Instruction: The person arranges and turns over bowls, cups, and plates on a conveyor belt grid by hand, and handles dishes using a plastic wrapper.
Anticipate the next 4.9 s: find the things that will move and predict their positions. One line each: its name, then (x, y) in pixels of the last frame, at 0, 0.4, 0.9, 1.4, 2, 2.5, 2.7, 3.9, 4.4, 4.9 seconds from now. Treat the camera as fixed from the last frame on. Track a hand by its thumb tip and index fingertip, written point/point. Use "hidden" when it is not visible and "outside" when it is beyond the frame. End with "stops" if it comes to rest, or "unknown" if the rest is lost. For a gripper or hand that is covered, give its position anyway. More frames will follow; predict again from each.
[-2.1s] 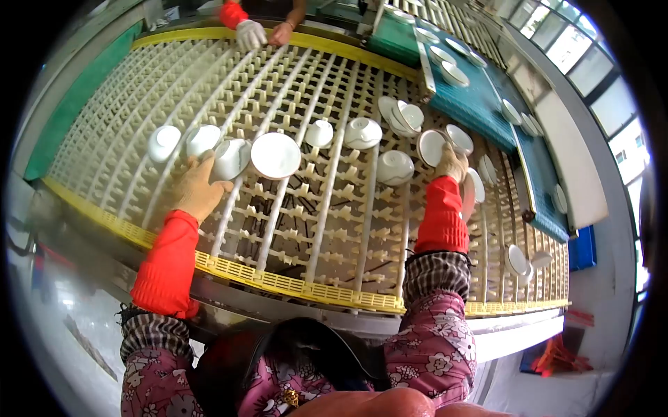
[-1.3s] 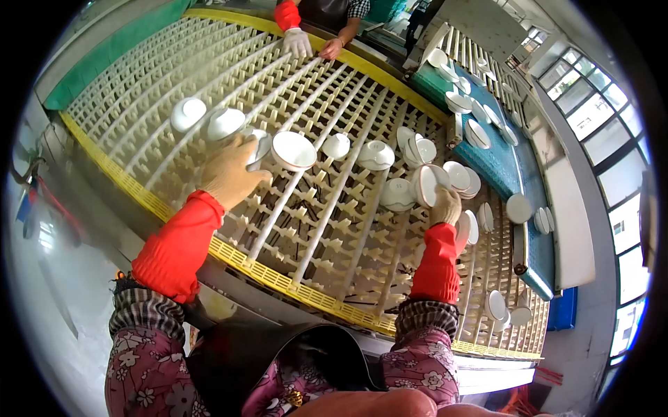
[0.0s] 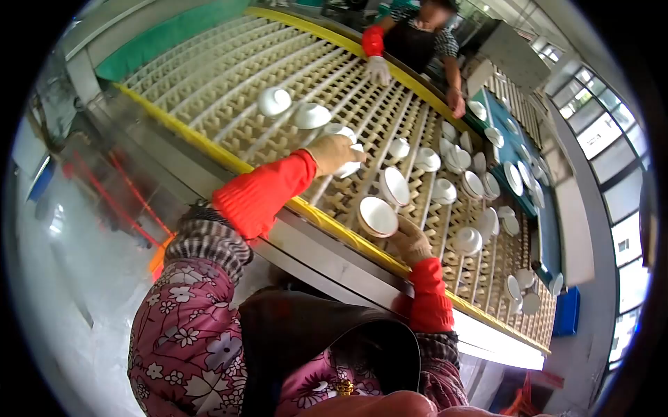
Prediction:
white bowl: (350, 160) (249, 126) (246, 135) stops
white bowl: (394, 186) (394, 186) (394, 186) (347, 156) (318, 150) (297, 147) (287, 146) stops
white bowl: (378, 217) (377, 218) (376, 214) (376, 214) (357, 173) (324, 172) (339, 168) hidden (333, 174) (333, 174)
left hand: (350, 166)/(353, 152) (259, 116)/(245, 99) (382, 194)/(395, 173) (364, 139)/(356, 141) (300, 148)/(292, 134) (326, 154)/(319, 138) (344, 177)/(341, 160) (346, 184)/(341, 160) (439, 211)/(450, 185) (465, 201)/(458, 192)
right hand: (386, 229)/(385, 217) (389, 228)/(388, 216) (394, 229)/(397, 212) (392, 242)/(399, 212) (356, 183)/(353, 174) (440, 223)/(452, 210) (477, 239)/(486, 240) (447, 167)/(441, 165) (489, 257)/(500, 250) (477, 264)/(481, 262)

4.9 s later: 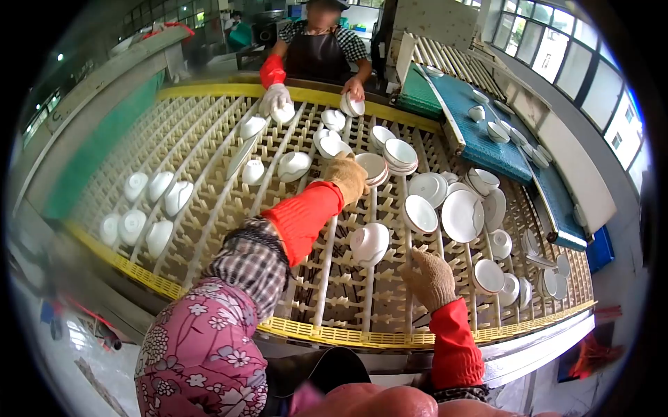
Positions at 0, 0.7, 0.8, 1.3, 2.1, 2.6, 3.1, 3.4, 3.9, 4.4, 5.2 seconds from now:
white bowl: (369, 167) (194, 220) (190, 207) (191, 237) stops
white bowl: hidden (365, 175) (365, 175) (368, 172) (233, 222) (222, 238) stops
white bowl: (420, 214) (420, 214) (420, 214) (420, 214) (420, 214) (420, 214) (424, 214) (355, 207) (278, 211) stops
white bowl: (368, 243) (368, 243) (368, 243) (368, 243) (368, 243) (368, 243) (368, 243) (368, 243) (368, 243) (341, 236) (270, 279)
white bowl: (487, 276) (487, 276) (487, 276) (487, 276) (487, 276) (487, 276) (487, 276) (487, 276) (487, 276) (479, 279) (465, 282)
left hand: (366, 191)/(352, 185) (186, 191)/(177, 185) (205, 196)/(188, 179) (375, 207)/(369, 196) (239, 197)/(233, 191) (383, 219)/(375, 188) (426, 229)/(420, 222) (369, 192)/(358, 174) (393, 280)/(367, 217) (325, 223)/(332, 193) (278, 272)/(258, 249)
right hand: (405, 271)/(415, 263) (409, 278)/(415, 266) (409, 278)/(414, 266) (414, 282)/(416, 264) (416, 289)/(416, 264) (421, 292)/(418, 265) (424, 294)/(421, 269) (425, 297)/(422, 277) (427, 297)/(423, 278) (463, 282)/(469, 258) (473, 272)/(468, 253)

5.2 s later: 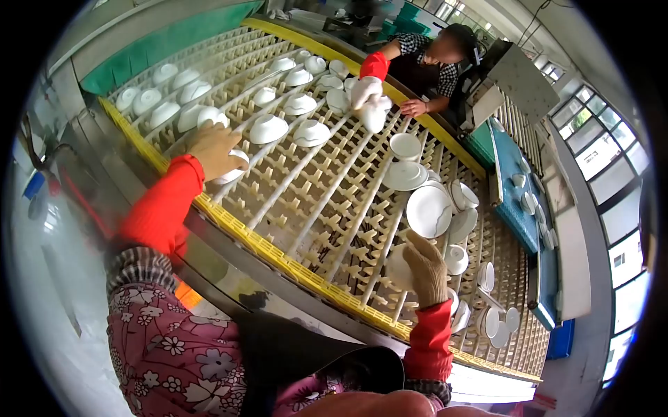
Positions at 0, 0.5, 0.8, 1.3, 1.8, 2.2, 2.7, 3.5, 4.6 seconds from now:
white bowl: (402, 266) (285, 154) (285, 154) (285, 154) (285, 154) (285, 154) (285, 154) hidden hidden
white plate: (429, 211) (429, 211) (429, 211) (429, 211) (437, 222) (441, 225) (442, 222) (360, 169) (334, 178)
white plate: (491, 299) (491, 299) (491, 299) (491, 299) (491, 299) (491, 299) (491, 299) (491, 299) (380, 199)
left hand: (241, 163)/(236, 141) (234, 144)/(217, 138) (274, 155)/(265, 125) (405, 223)/(412, 187) (432, 216)/(423, 188) (428, 209)/(435, 184) (434, 230)/(437, 221) (362, 200)/(366, 164) (382, 229)/(359, 219)
right hand: (409, 249)/(413, 233) (385, 238)/(389, 222) (443, 281)/(459, 269) (427, 285)/(434, 278) (425, 287)/(433, 277) (426, 292)/(435, 279) (429, 296)/(436, 281) (475, 298)/(489, 286) (472, 318)/(479, 319)

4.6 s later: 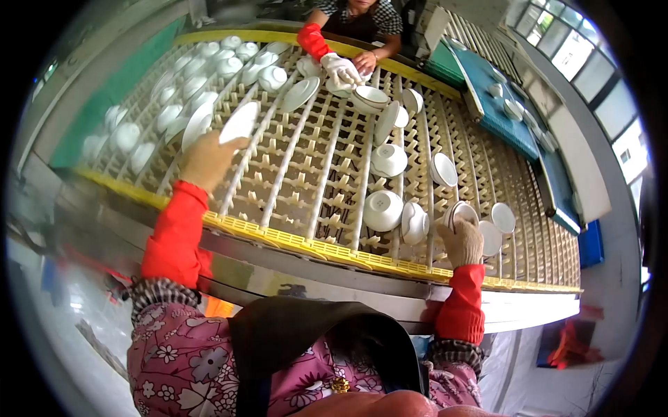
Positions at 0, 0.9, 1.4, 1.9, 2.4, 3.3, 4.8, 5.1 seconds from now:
white plate: (239, 123) (211, 142) stops
white bowl: (462, 217) (260, 163) stops
white bowl: (444, 169) (444, 169) (444, 169) (382, 149) (301, 144) stops
white bowl: hidden (446, 230) (446, 230) (446, 230) (446, 230) (294, 189) (278, 174) (278, 174)
white bowl: (488, 239) (488, 239) (488, 239) (488, 239) (488, 239) (477, 219) (331, 181) (334, 177)
left hand: (246, 147)/(228, 149) (244, 145)/(231, 123) (334, 223)/(343, 188) (334, 227)/(343, 197) (372, 228)/(378, 185) (313, 172)/(296, 163) (327, 184)/(332, 166) (335, 191)/(340, 173)
right hand: (438, 223)/(452, 224) (348, 168)/(344, 156) (436, 187)/(448, 175) (390, 157)/(387, 141) (466, 199)/(478, 191) (486, 204)/(488, 201) (434, 184)/(430, 170) (502, 235)/(498, 228)

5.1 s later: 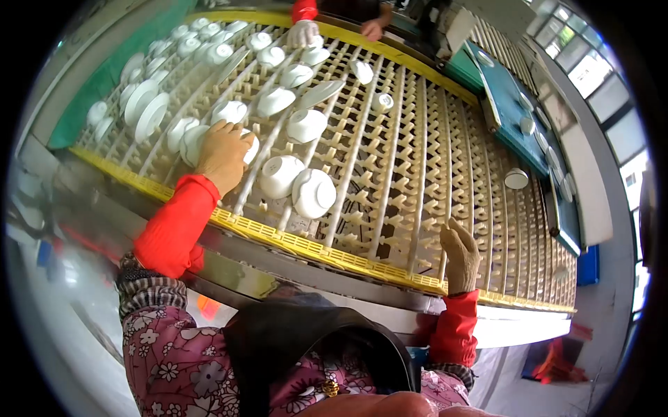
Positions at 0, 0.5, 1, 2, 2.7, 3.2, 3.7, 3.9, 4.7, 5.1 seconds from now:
white bowl: hidden hidden hidden (566, 302) (554, 279) (538, 286) (493, 255) (463, 231) (413, 221) (404, 223)
left hand: (243, 161)/(248, 142) (258, 178)/(259, 153) (406, 274)/(406, 254) (355, 196)/(349, 190) (377, 210)/(365, 207) (499, 299)/(509, 271) (463, 251)/(458, 232) (426, 217)/(431, 183) (421, 216)/(403, 206) (433, 224)/(421, 220)
right hand: (450, 231)/(449, 222) (450, 239)/(448, 245) (447, 242)/(443, 242) (490, 279)/(488, 268) (538, 275)/(541, 279) (508, 272)/(505, 265) (530, 231)/(535, 230) (529, 233)/(531, 229) (545, 248)/(550, 248) (543, 256)/(545, 255)

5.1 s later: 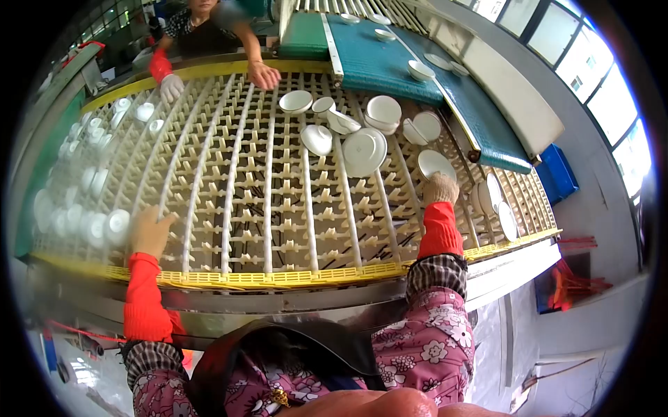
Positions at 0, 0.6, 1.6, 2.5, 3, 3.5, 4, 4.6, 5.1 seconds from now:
white plate: (436, 166) (344, 199) (148, 196) (149, 209) stops
white bowl: (481, 198) (481, 198) (481, 198) (366, 189) (246, 179) (256, 179) stops
white bowl: hidden hidden hidden (464, 191) (464, 191) (475, 186) (476, 188) (424, 204) (219, 212)
left hand: (171, 216)/(161, 218) (284, 261)/(267, 208) (158, 196)/(137, 185) (252, 228)/(239, 206) (247, 221)/(234, 207) (300, 211)/(290, 184) (388, 213)/(385, 177) (401, 226)/(385, 220) (208, 196)/(191, 196)
right hand: (429, 184)/(434, 181) (359, 215)/(363, 216) (375, 183)/(383, 173) (364, 191)/(366, 191) (308, 178)/(304, 165) (467, 193)/(481, 186) (454, 194)/(460, 196) (476, 209)/(487, 201) (479, 217)/(484, 217)

